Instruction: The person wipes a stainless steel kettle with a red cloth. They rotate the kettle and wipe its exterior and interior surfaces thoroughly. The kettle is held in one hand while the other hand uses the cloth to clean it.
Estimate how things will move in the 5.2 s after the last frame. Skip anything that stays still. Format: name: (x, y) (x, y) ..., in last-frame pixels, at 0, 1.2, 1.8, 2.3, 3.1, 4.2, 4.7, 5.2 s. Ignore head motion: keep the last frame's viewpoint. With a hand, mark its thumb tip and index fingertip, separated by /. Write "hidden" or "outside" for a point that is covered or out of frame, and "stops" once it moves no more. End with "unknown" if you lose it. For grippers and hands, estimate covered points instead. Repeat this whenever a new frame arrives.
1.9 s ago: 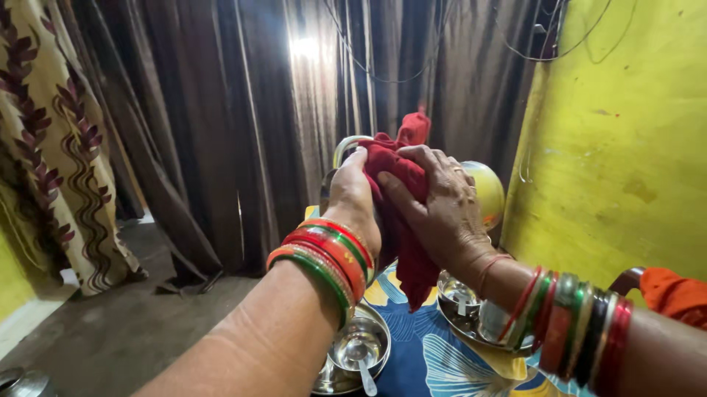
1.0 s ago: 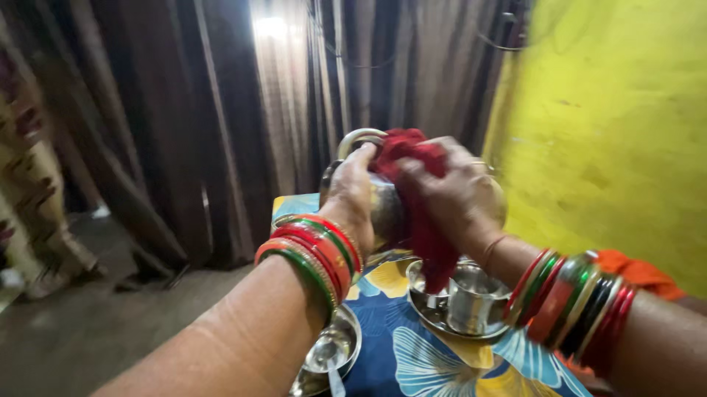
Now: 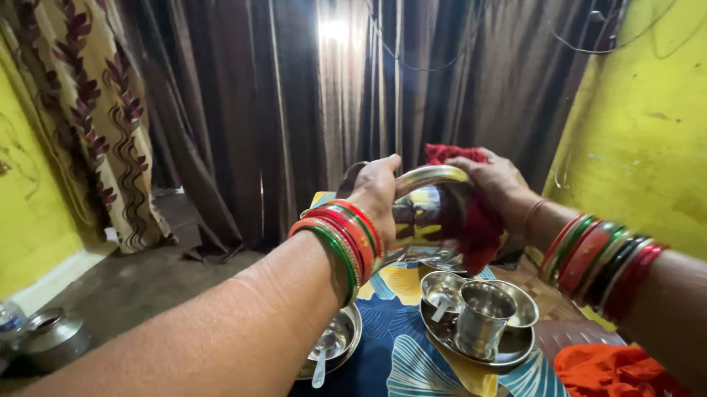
stainless steel kettle: (423, 215) (428, 209) (417, 222) (426, 218) (414, 220) (400, 204) (388, 208) (374, 202)
red cloth: (473, 207) (470, 202) (474, 214) (466, 213) (445, 217) (438, 201) (419, 205) (410, 199)
left hand: (387, 155)/(410, 181) (405, 139)/(426, 167) (382, 147)/(413, 187) (413, 151)/(445, 171) (405, 147)/(435, 164) (380, 140)/(412, 160) (367, 146)/(398, 161) (357, 140)/(387, 152)
right hand: (451, 156)/(448, 156) (427, 164)/(427, 163) (455, 176)/(456, 179) (446, 164)/(450, 171) (425, 175)/(429, 169) (421, 151)/(422, 151) (392, 157)/(404, 164) (387, 154)/(386, 160)

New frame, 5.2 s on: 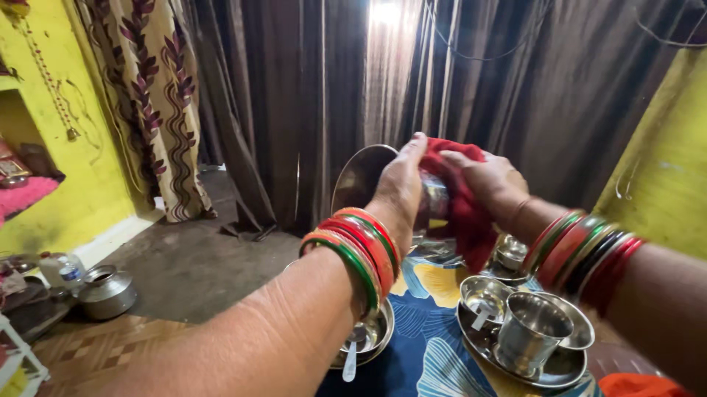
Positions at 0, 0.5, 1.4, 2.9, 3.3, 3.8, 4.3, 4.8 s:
stainless steel kettle: (429, 202) (420, 217) (414, 208) (464, 197) (462, 185) (458, 206) (469, 195) (470, 207)
red cloth: (464, 201) (476, 200) (455, 216) (555, 193) (549, 199) (542, 196) (554, 189) (556, 195)
left hand: (417, 134)/(448, 149) (378, 137)/(428, 164) (398, 139)/(439, 154) (419, 120)/(462, 151) (477, 203)/(489, 190) (408, 148)/(446, 173) (439, 153)/(451, 169) (427, 146)/(457, 172)
right hand: (445, 151)/(440, 156) (459, 148)/(462, 149) (424, 153)/(425, 153) (553, 133)/(551, 128) (521, 149)/(512, 151) (533, 142)/(531, 138) (551, 133)/(557, 131) (550, 137)/(556, 133)

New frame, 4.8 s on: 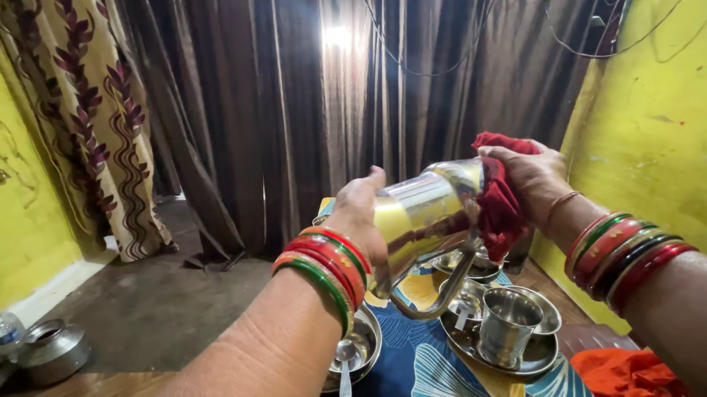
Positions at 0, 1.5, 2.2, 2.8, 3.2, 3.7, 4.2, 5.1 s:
stainless steel kettle: (426, 217) (420, 207) (397, 212) (421, 216) (412, 206) (391, 213) (412, 218) (401, 206)
red cloth: (499, 198) (416, 217) (420, 212) (484, 206) (415, 227) (432, 216) (466, 204) (465, 190)
left hand: (379, 164)/(410, 186) (352, 134)/(396, 154) (348, 138)/(384, 163) (359, 144)/(375, 176) (349, 145)/(378, 172) (338, 152)/(383, 167) (336, 153)/(380, 162) (368, 131)/(392, 179)
right hand: (487, 148)/(492, 143) (401, 164)/(406, 160) (404, 168)/(410, 159) (453, 155)/(452, 162) (379, 169)/(387, 158) (409, 172)/(427, 156) (434, 147)/(445, 152) (422, 160)/(409, 180)

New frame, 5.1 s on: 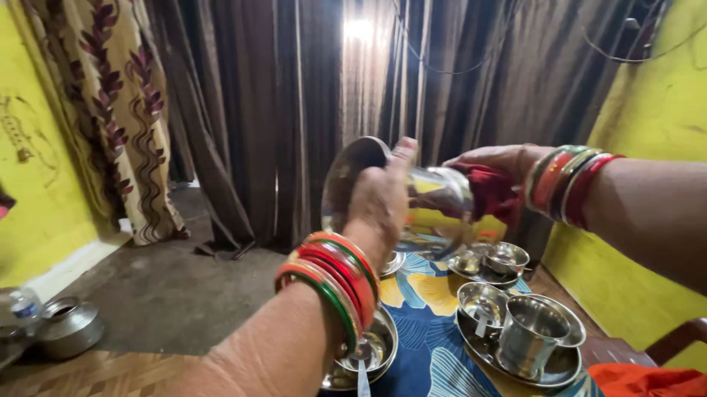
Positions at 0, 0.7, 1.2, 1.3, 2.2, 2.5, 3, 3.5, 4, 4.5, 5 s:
stainless steel kettle: (425, 206) (402, 205) (393, 202) (397, 196) (404, 196) (432, 189) (410, 203) (394, 215) (387, 190) (415, 183) (440, 191)
red cloth: (490, 193) (417, 227) (424, 210) (409, 230) (453, 206) (499, 197) (405, 228) (408, 245) (435, 199) (464, 192) (510, 190)
left hand: (401, 128)/(419, 178) (358, 141)/(397, 159) (355, 131)/(392, 150) (352, 127)/(388, 141) (376, 119)/(398, 153) (393, 104)/(422, 144) (343, 136)/(381, 134) (334, 144)/(383, 143) (399, 128)/(443, 139) (446, 159)/(462, 165) (397, 129)/(447, 159)
right hand: (447, 160)/(432, 179) (387, 155)/(384, 155) (409, 149)/(402, 147) (380, 144)/(376, 142) (411, 145)/(406, 157) (461, 142)/(453, 160) (384, 161)/(388, 153) (388, 175)/(383, 168) (415, 129)/(413, 125) (459, 128)/(450, 133) (485, 136)/(484, 135)

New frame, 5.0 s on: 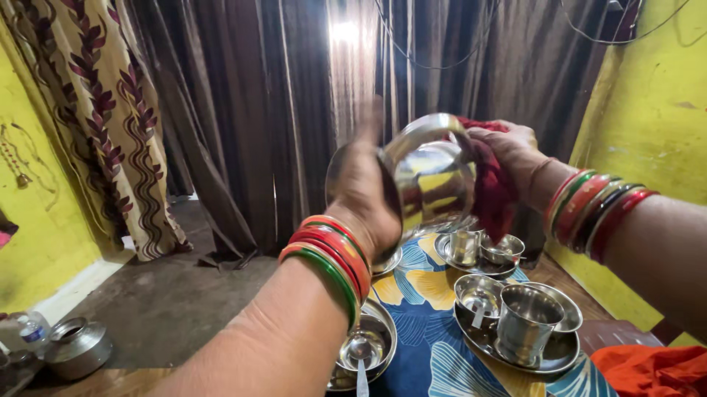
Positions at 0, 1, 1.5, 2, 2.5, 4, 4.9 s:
stainless steel kettle: (422, 185) (383, 174) (409, 174) (398, 177) (396, 177) (421, 193) (417, 249)
red cloth: (493, 179) (469, 134) (506, 141) (498, 181) (490, 176) (482, 214) (482, 175)
left hand: (371, 128)/(424, 153) (325, 170)/(333, 190) (346, 160)/(345, 170) (323, 155)/(325, 171) (320, 156)/(325, 170) (390, 145)/(375, 153) (437, 170)/(428, 163)
right hand: (463, 128)/(463, 127) (457, 78)/(448, 84) (502, 91)/(492, 98) (488, 127)/(485, 134) (481, 113)/(477, 116) (490, 166)/(504, 167) (409, 129)/(410, 147)

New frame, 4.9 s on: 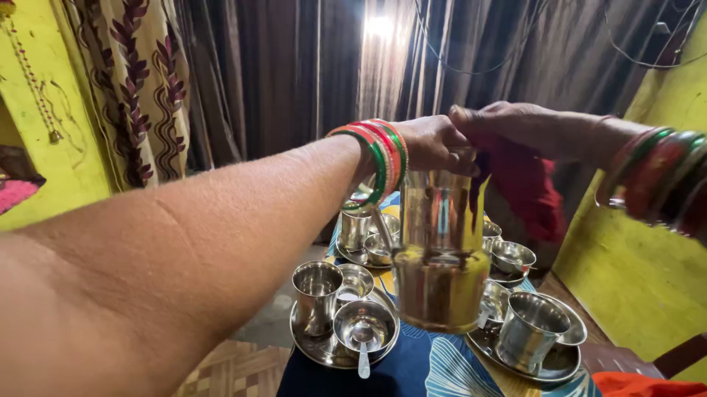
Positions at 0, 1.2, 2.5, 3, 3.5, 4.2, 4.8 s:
stainless steel kettle: (441, 248) (398, 120) (428, 139) (442, 140) (410, 127) (454, 152) (451, 130)
red cloth: (519, 182) (436, 142) hidden hidden (410, 177) hidden hidden
left hand: (472, 172)/(463, 165) (367, 106)/(394, 117) (410, 108)/(438, 135) (421, 108)/(439, 131) (396, 92)/(428, 128) (445, 114)/(448, 149) (383, 134)/(400, 141)
right hand: (452, 128)/(448, 147) (465, 106)/(440, 105) (411, 184)/(417, 173) (406, 198)/(412, 188) (388, 170)/(396, 162) (432, 185)/(440, 175) (434, 206)/(440, 197)

